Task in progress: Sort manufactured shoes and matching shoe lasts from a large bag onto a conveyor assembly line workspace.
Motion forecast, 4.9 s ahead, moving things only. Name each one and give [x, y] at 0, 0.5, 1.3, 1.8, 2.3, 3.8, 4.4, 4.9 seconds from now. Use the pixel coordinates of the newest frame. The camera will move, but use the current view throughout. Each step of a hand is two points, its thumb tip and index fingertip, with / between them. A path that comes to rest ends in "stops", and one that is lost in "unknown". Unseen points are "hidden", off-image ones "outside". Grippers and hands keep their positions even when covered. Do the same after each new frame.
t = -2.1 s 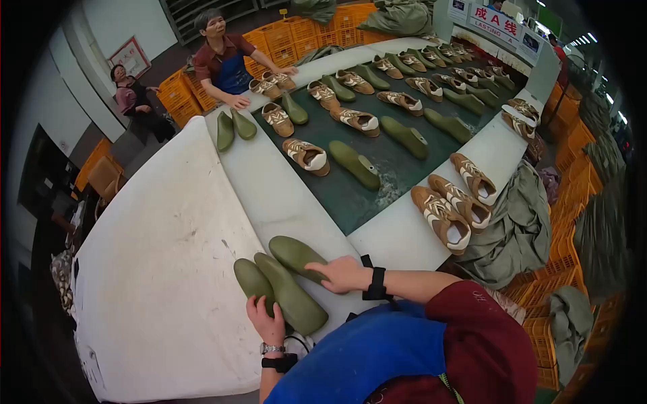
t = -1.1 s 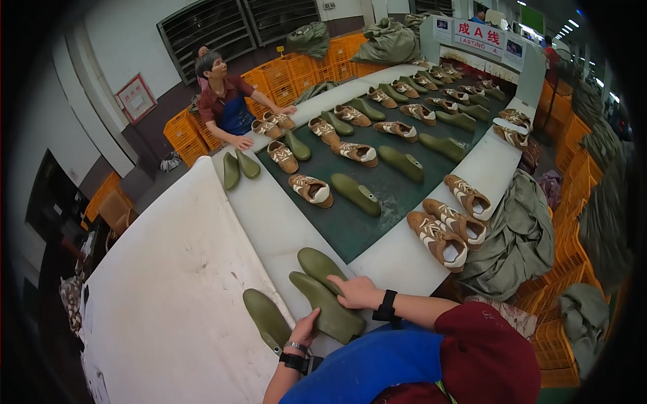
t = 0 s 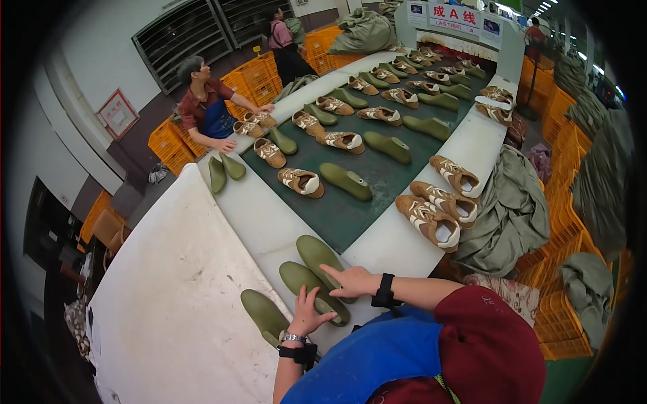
green shoe last: [266, 317] [270, 321] [267, 321] [265, 328] [280, 302] [280, 311] stops
left hand: [335, 316]/[316, 289] [274, 330]/[261, 317] [273, 326]/[263, 320] [272, 330]/[260, 325] [289, 318]/[279, 311] [299, 318]/[289, 311] stops
right hand: [336, 293]/[327, 268] outside unknown

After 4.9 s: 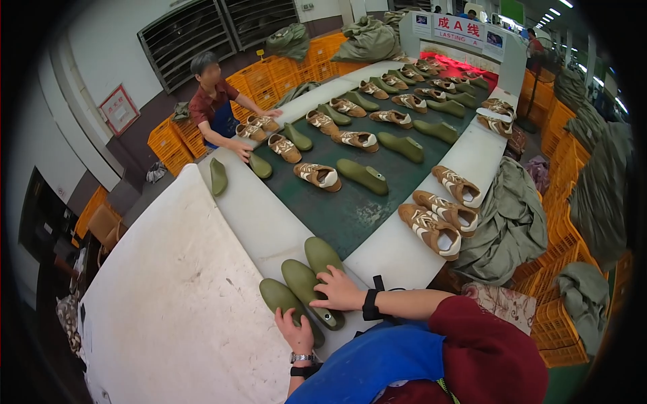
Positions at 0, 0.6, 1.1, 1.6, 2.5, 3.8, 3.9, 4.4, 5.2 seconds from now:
green shoe last: [326, 261] [329, 274] [329, 274] [329, 274] [329, 274] [325, 216] [326, 216] [335, 206] [336, 206]
green shoe last: [289, 311] [290, 311] [289, 311] [289, 312] [288, 313] [282, 311] [283, 307] [282, 300] [290, 309]
brown and white sneaker upper: [430, 230] [430, 230] [430, 230] [430, 230] [430, 230] [430, 230] [430, 230] [430, 230] [411, 239]
right hand: [314, 304]/[320, 287] outside outside unknown

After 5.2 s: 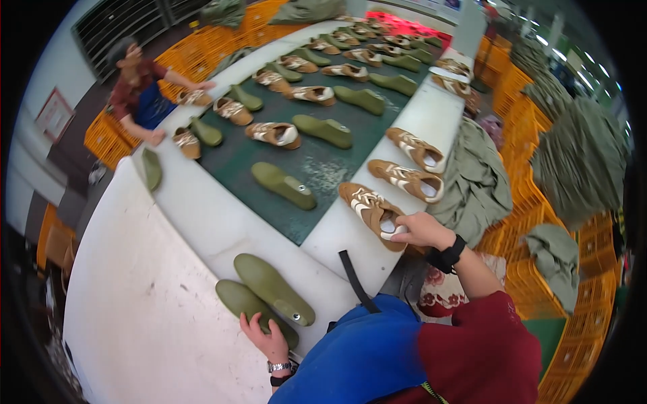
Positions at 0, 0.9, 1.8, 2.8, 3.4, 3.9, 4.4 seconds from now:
green shoe last: [283, 186] [266, 173] [297, 169] stops
green shoe last: [274, 289] [274, 289] [267, 290] [283, 266] stops
green shoe last: [255, 312] [247, 313] [253, 317] [273, 289] hidden hidden [291, 252]
brown and white sneaker upper: [373, 214] [243, 169] stops
brown and white sneaker upper: [405, 180] [405, 180] [405, 180] [390, 190] [342, 222] [338, 222] [344, 213]
brown and white sneaker upper: [416, 149] [416, 149] [416, 149] [415, 160] [367, 189] [374, 188] [379, 181]
left hand: [270, 324]/[259, 316] [274, 322]/[262, 315] [263, 324]/[240, 317] [270, 297]/[250, 293] [352, 247]/[333, 227] [346, 248]/[332, 230] [360, 251]/[339, 227]
right hand: [394, 239]/[398, 228] [267, 184]/[254, 175] [282, 324]/[260, 299] [401, 184]/[397, 183] [360, 236]/[348, 230] [373, 239]/[357, 229] [379, 231]/[358, 220]

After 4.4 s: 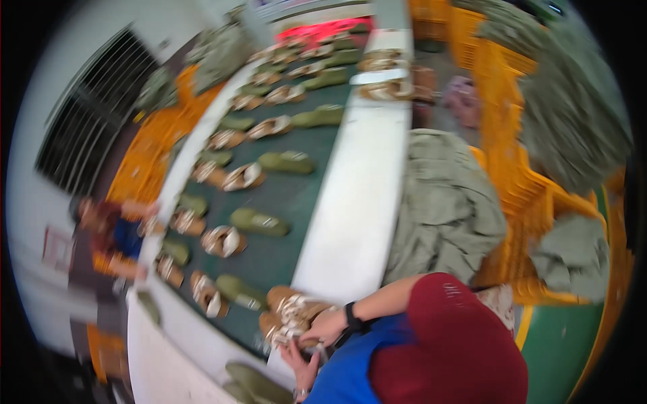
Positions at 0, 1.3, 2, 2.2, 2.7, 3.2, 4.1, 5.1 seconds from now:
brown and white sneaker upper: [286, 336] [291, 342] [290, 342] [290, 343] [288, 343] [256, 252] [277, 275] [313, 300]
brown and white sneaker upper: [300, 309] [296, 314] [296, 314] [295, 315] [296, 310] [301, 229] [312, 253] [329, 268]
left hand: [319, 354]/[292, 340] [258, 392]/[250, 397] [264, 390]/[263, 397] [265, 391]/[264, 398] [261, 391]/[259, 397] [256, 392]/[257, 399] [257, 396]/[256, 403] [264, 390]/[263, 398]
right hand: [324, 344]/[299, 340] [334, 345]/[324, 341] [332, 345]/[323, 343] [332, 347]/[323, 344] [333, 348]/[321, 342] [306, 300]/[298, 290] [324, 317]/[321, 299] [360, 318]/[354, 299]

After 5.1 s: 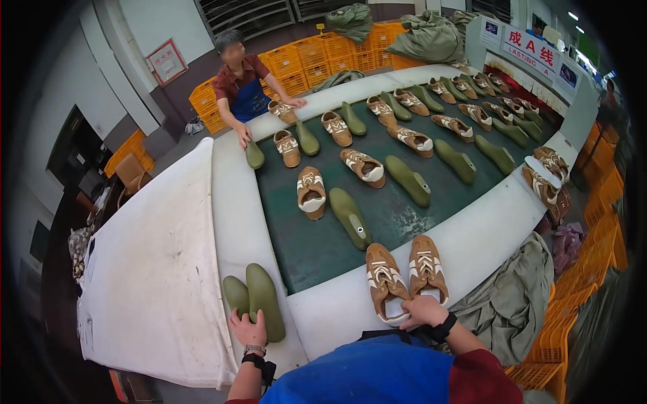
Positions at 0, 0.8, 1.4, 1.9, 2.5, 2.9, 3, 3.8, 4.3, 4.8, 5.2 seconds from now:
green shoe last: [265, 301] [277, 291] [290, 245] [299, 244] stops
brown and white sneaker upper: [387, 284] [387, 284] [387, 280] [384, 278] [374, 281] stops
brown and white sneaker upper: [428, 272] [427, 272] [427, 272] [422, 272] [411, 276] stops
left hand: [259, 314]/[248, 318] [285, 307]/[274, 292] [294, 257]/[283, 240] [348, 323]/[350, 300] [367, 332]/[365, 309] [341, 335]/[340, 306] [302, 328]/[294, 304] [247, 320]/[234, 310] [248, 322]/[233, 312] [246, 322]/[235, 311] [270, 306]/[258, 290]
right hand: [402, 329]/[410, 311] [402, 329]/[410, 312] [398, 329]/[408, 312] [389, 325]/[399, 309] [383, 324]/[388, 308] [386, 323]/[386, 307] [387, 320]/[387, 307] [388, 316]/[387, 307] [389, 314]/[387, 309] [388, 311]/[387, 307] [376, 306]/[378, 305]

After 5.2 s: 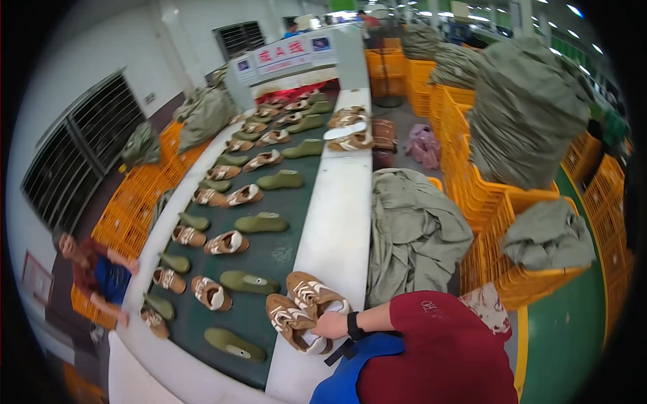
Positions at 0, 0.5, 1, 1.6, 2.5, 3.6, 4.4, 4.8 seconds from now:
brown and white sneaker upper: [296, 323] [292, 324] [287, 351] [251, 355] [185, 346] [202, 346] stops
brown and white sneaker upper: [317, 296] [313, 299] [310, 324] [299, 296] [293, 277] [265, 349] [264, 376] [244, 390]
left hand: [259, 403]/[241, 402] [285, 391]/[269, 380] [293, 362]/[280, 352] [299, 378]/[291, 377] [216, 359]/[210, 354] [235, 366]/[242, 355] [257, 393]/[269, 375] [252, 395]/[247, 383]
right hand: [320, 334]/[321, 332] [320, 344]/[315, 339] [332, 352]/[301, 355] [330, 328]/[326, 326] [322, 314]/[315, 318] [268, 315]/[267, 321] [283, 389]/[284, 385] outside

